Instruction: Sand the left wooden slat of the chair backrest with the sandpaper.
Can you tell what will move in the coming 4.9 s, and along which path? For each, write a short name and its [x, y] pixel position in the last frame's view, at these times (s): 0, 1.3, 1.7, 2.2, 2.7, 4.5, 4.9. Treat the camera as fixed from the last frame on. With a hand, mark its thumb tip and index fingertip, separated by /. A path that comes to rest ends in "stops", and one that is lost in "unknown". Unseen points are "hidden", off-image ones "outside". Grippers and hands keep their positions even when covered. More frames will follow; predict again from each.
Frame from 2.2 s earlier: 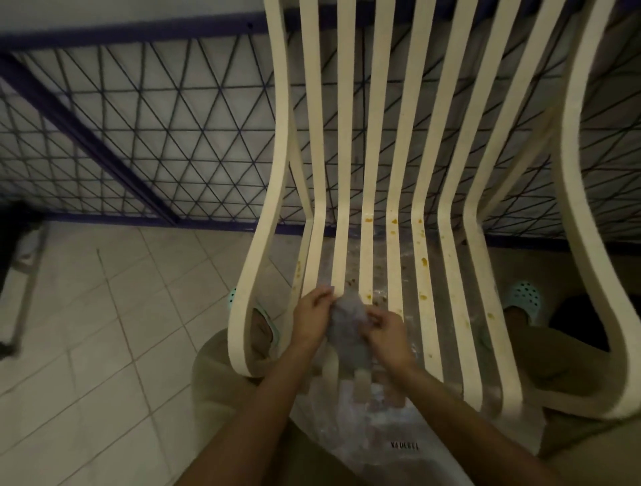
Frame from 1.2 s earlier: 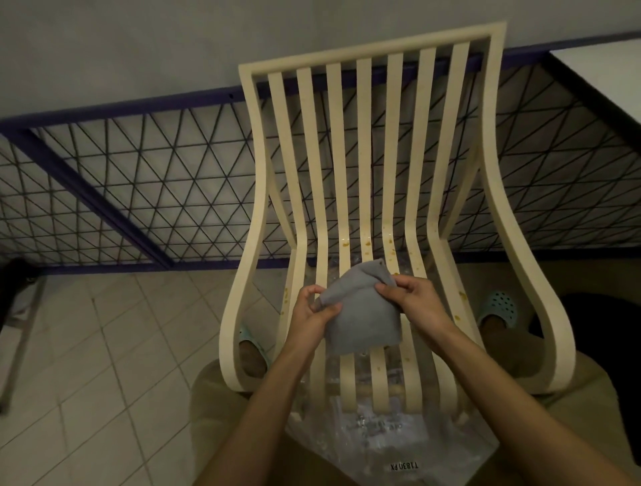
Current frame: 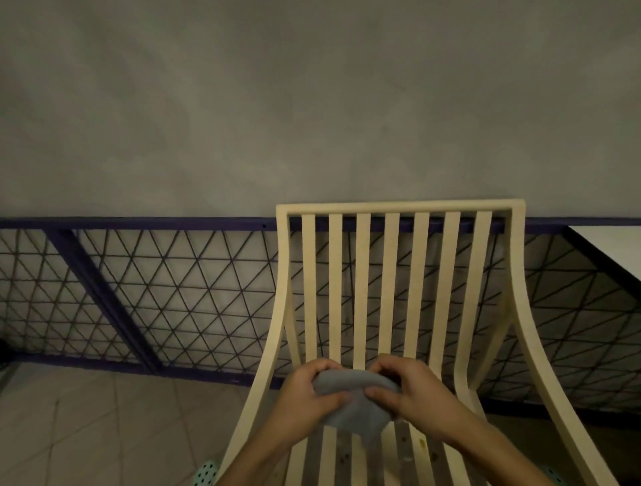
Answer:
gray sandpaper sheet: [357, 401] [312, 266] [313, 299] [311, 229] [315, 313] [325, 279] [335, 276]
left hand: [350, 395]/[349, 377] [285, 303]/[294, 298] [286, 320]/[291, 316] [292, 328]/[296, 322] [296, 359]/[303, 360] unknown
right hand: [364, 393]/[362, 385] [314, 280]/[295, 268] [312, 313]/[297, 304] [330, 228]/[309, 228] [311, 329]/[304, 329] [338, 290]/[318, 290] [342, 278]/[328, 279]

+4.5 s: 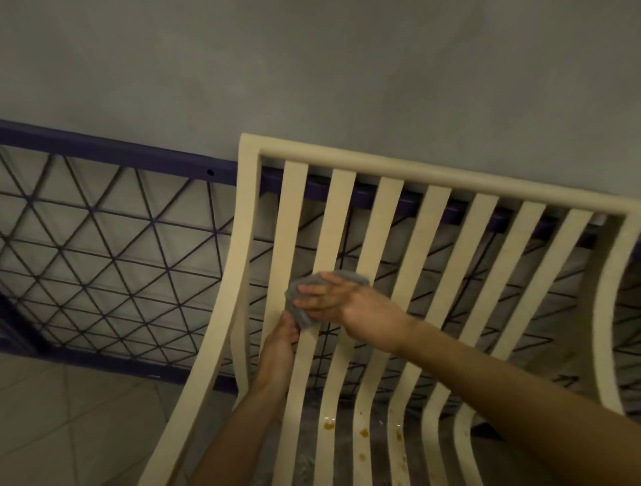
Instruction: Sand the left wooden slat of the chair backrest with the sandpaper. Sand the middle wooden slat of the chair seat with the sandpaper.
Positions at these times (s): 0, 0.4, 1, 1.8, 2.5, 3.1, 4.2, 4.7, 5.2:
gray sandpaper sheet: [320, 296] [340, 297] [347, 260] [324, 334] [388, 413] outside outside outside outside
right hand: [339, 318]/[307, 312] [352, 303]/[328, 299] [365, 278]/[336, 275] [327, 348]/[306, 347] [396, 394]/[394, 399] outside outside outside outside

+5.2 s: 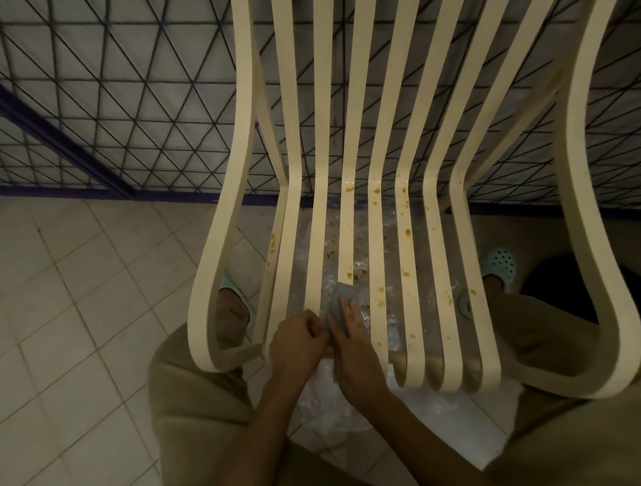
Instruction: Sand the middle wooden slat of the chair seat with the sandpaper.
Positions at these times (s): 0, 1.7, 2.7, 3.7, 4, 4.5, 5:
gray sandpaper sheet: [344, 305] [341, 295] [352, 206] [342, 278] [342, 304] [345, 235] [351, 197]
left hand: [325, 326]/[323, 331] [306, 275]/[321, 283] [322, 241]/[322, 253] [315, 236]/[321, 249] [314, 242]/[318, 254] [321, 215]/[321, 212] [324, 214]/[320, 205]
right hand: [337, 338]/[323, 302] [355, 296]/[359, 288] [353, 198]/[356, 204] [341, 271]/[343, 273] [344, 301]/[341, 313] [350, 233]/[342, 240] [353, 193]/[351, 197]

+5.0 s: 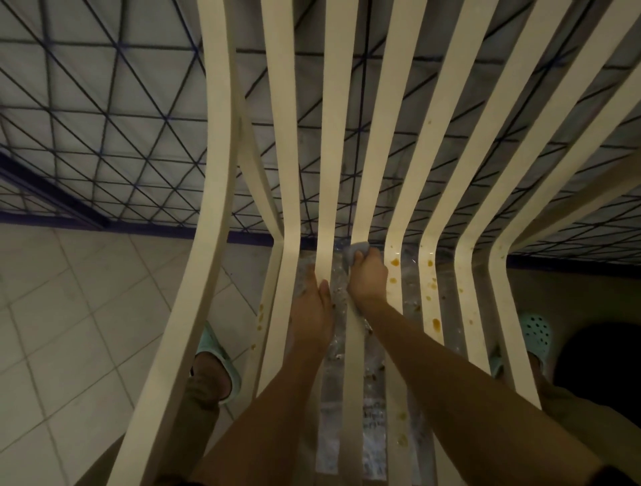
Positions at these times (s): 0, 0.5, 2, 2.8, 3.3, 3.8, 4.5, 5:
gray sandpaper sheet: [358, 255] [358, 253] [344, 252] [355, 308] [346, 416] outside outside [395, 467]
left hand: [322, 279]/[317, 263] [320, 276]/[320, 262] [311, 268]/[311, 259] [316, 345]/[311, 319] [305, 420]/[303, 389] [303, 475]/[284, 425] [343, 483]/[349, 432] [342, 465]/[342, 419]
right hand: [361, 251]/[358, 253] [347, 251]/[349, 254] [322, 279]/[345, 250] [333, 355]/[351, 309] [322, 461]/[341, 407] outside outside/[391, 481] outside/[406, 465]

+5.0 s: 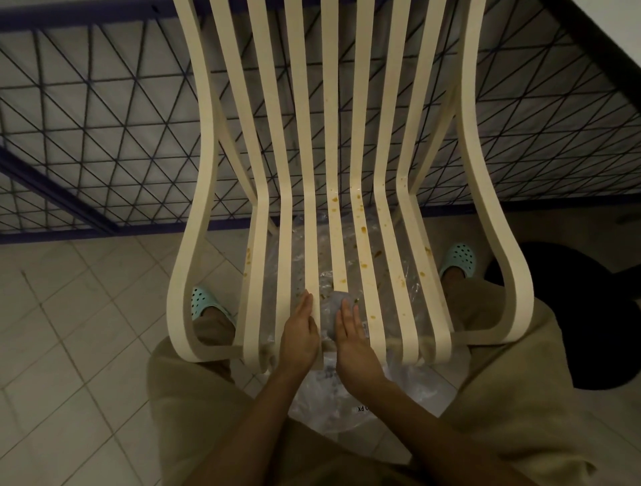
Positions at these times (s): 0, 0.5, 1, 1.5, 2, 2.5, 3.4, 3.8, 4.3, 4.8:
gray sandpaper sheet: [342, 309] [341, 287] [341, 303] [339, 275] [342, 299] [341, 255] [336, 261] [339, 253] [336, 230] [331, 197]
left hand: [310, 315]/[308, 291] [315, 306]/[316, 283] [313, 299]/[312, 276] [313, 306]/[317, 281] [312, 284]/[315, 263] [316, 271]/[318, 249] [315, 264]/[318, 248] [319, 269]/[321, 250] [314, 272]/[316, 251] [317, 233]/[316, 216]
right hand: [341, 349]/[347, 303] [340, 322]/[342, 282] [333, 342]/[338, 301] [334, 311]/[338, 272] [329, 337]/[337, 295] [325, 287]/[342, 252] [341, 278]/[336, 256] [347, 282]/[338, 246] [328, 254]/[333, 224] [320, 220]/[331, 195]

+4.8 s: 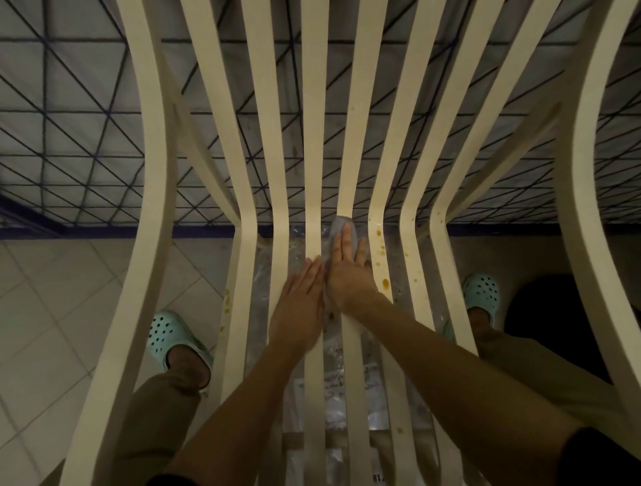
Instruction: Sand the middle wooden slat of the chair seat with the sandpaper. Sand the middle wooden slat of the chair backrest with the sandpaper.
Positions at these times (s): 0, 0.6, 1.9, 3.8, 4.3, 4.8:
gray sandpaper sheet: [342, 236] [340, 230] [353, 398] [348, 270] outside [375, 22]
left hand: [323, 295]/[322, 263] [325, 291]/[315, 256] [325, 388]/[318, 348] [318, 281]/[323, 269] [293, 104]/[299, 90] [304, 66]/[303, 67]
right hand: [326, 267]/[342, 233] [321, 260]/[338, 226] [340, 462]/[354, 395] [338, 280]/[339, 274] [389, 1]/outside [371, 70]/outside

